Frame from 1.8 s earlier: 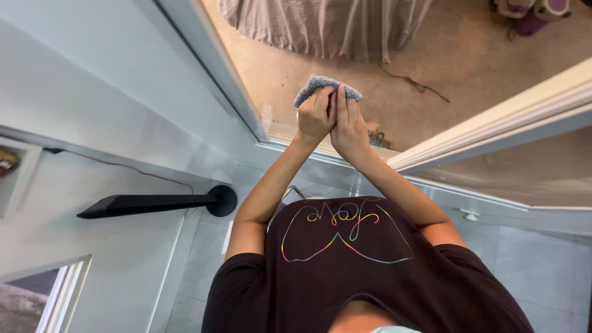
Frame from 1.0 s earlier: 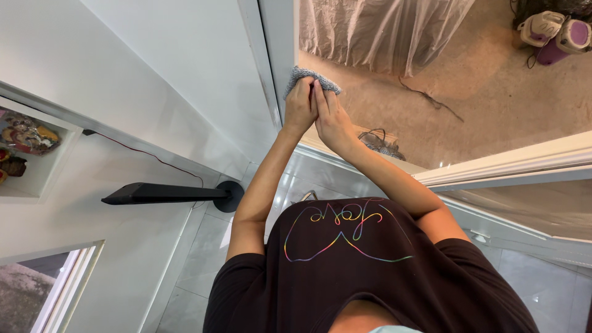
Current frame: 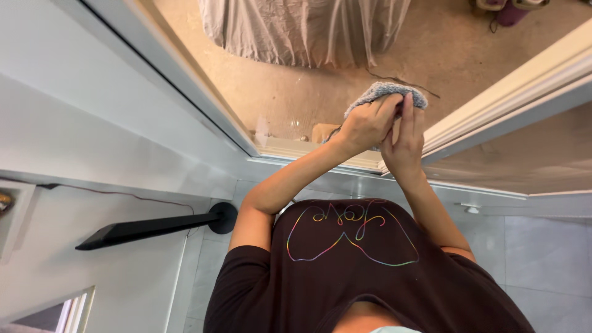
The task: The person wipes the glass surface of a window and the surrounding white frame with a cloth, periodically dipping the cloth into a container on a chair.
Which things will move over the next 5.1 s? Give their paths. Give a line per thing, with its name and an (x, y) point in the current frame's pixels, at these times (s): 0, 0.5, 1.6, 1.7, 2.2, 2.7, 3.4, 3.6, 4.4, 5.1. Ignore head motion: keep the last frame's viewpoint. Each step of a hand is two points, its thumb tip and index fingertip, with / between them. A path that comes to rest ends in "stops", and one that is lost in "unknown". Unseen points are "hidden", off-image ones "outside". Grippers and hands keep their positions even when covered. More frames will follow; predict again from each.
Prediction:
blue-grey microfiber cloth: (388, 96) (460, 104) (334, 85) (309, 82) (230, 76) (233, 76) (377, 82) (426, 87) (488, 92) (475, 85)
left hand: (397, 111)/(401, 97) (464, 121)/(478, 103) (340, 96)/(338, 85) (316, 92)/(313, 83) (236, 84)/(230, 77) (238, 83)/(233, 76) (386, 97)/(390, 82) (429, 105)/(441, 87) (462, 109)/(484, 89) (398, 80)/(420, 56)
right hand: (389, 123)/(411, 95) (451, 128)/(492, 103) (343, 112)/(349, 81) (321, 110)/(322, 79) (245, 104)/(232, 72) (246, 105)/(236, 74) (383, 115)/(402, 79) (422, 117)/(456, 84) (450, 110)/(485, 90) (417, 90)/(464, 68)

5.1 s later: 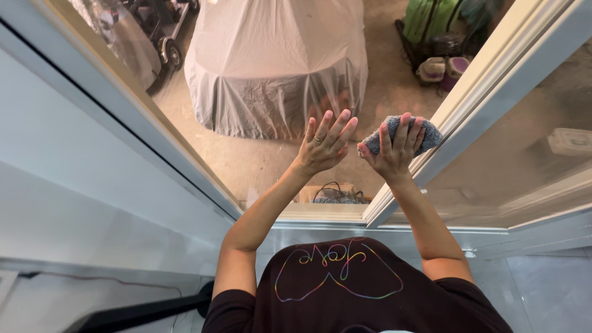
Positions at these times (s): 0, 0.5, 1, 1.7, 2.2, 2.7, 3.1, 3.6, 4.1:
blue-grey microfiber cloth: (401, 136) (460, 28) outside (414, 103) outside outside (484, 7) outside outside
left hand: (344, 139)/(353, 120) (348, 131)/(358, 108) (346, 128)/(354, 107) (373, 94)/(382, 63) (373, 90)/(387, 58) (372, 90)/(386, 58) (373, 90)/(386, 58) (372, 90)/(384, 58) outside
right hand: (361, 145)/(387, 125) (410, 40)/outside outside (379, 111)/(392, 79) outside unknown

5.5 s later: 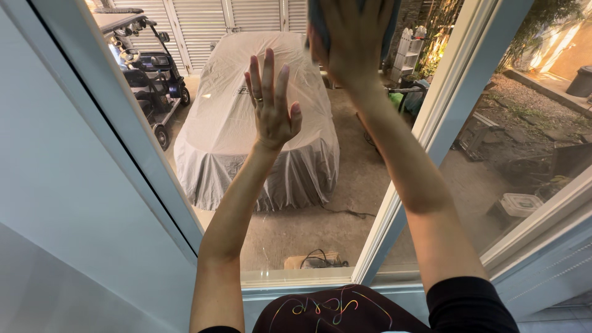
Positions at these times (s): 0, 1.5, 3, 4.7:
blue-grey microfiber cloth: (353, 19) (267, 28) (201, 46) (173, 27)
left hand: (295, 98)/(285, 65) (235, 110)/(216, 80) (201, 52)/(192, 13) (222, 52)/(193, 10)
right hand: (315, 31)/(321, 0) (232, 34)/(233, 1) (278, 149)/(264, 133) (283, 178)/(271, 167)

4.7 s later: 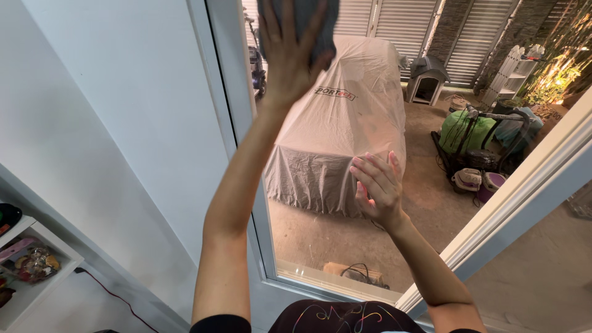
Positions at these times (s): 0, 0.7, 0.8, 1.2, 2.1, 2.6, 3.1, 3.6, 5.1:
blue-grey microfiber cloth: (298, 26) (348, 82) (352, 87) (379, 116) (433, 122) (426, 169) (432, 214) (436, 250) (431, 171)
right hand: (362, 181)/(354, 167) (395, 183)/(389, 170) (399, 183)/(393, 170) (410, 182)/(404, 168) (442, 186)/(438, 170) (408, 188)/(420, 162) unknown

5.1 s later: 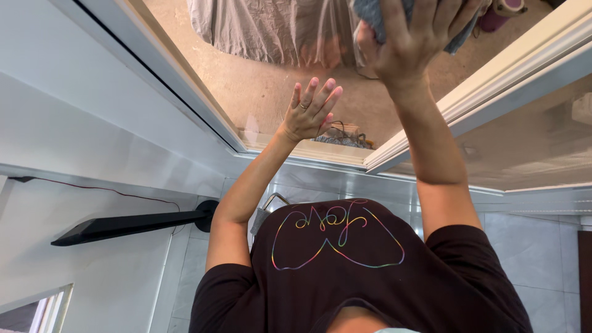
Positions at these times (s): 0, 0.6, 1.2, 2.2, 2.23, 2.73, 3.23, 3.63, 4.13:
blue-grey microfiber cloth: (416, 17) (337, 114) (339, 103) (282, 113) (281, 112) (206, 7) (230, 99) (208, 63) (191, 20)
left hand: (328, 112)/(338, 88) (338, 140)/(343, 118) (356, 114)/(353, 92) (303, 122)/(300, 105) (303, 121)/(300, 104) (234, 11)/outside (244, 100)/(224, 83) (226, 66)/(198, 38) (203, 16)/(168, 7)
right hand: (366, 36)/outside (325, 124)/(324, 108) (369, 127)/(363, 117) (338, 136)/(330, 128) (337, 137)/(328, 128) (311, 134)/(302, 126) (291, 139)/(282, 131) (284, 142)/(274, 134) (230, 104)/(210, 83)

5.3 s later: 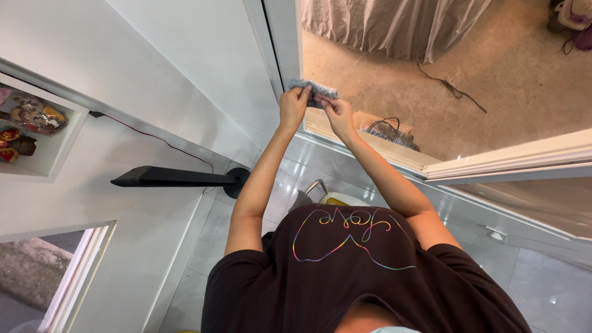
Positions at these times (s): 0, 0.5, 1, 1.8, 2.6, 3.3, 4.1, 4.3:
blue-grey microfiber cloth: (314, 93) (335, 8) (319, 83) (359, 64) (434, 73) (336, 25) (486, 66) (550, 82)
left hand: (310, 85)/(308, 94) outside/(305, 8) (314, 76)/(311, 86) (364, 76)/(350, 56) (426, 88)/(431, 67) (349, 44)/(330, 19) (477, 82)/(492, 59) (528, 104)/(560, 84)
right hand: (322, 102)/(317, 96) (338, 29)/(333, 4) (327, 98)/(324, 85) (366, 95)/(361, 75) (410, 110)/(436, 80) (315, 70)/(330, 38) (436, 104)/(491, 77) (487, 121)/(557, 96)

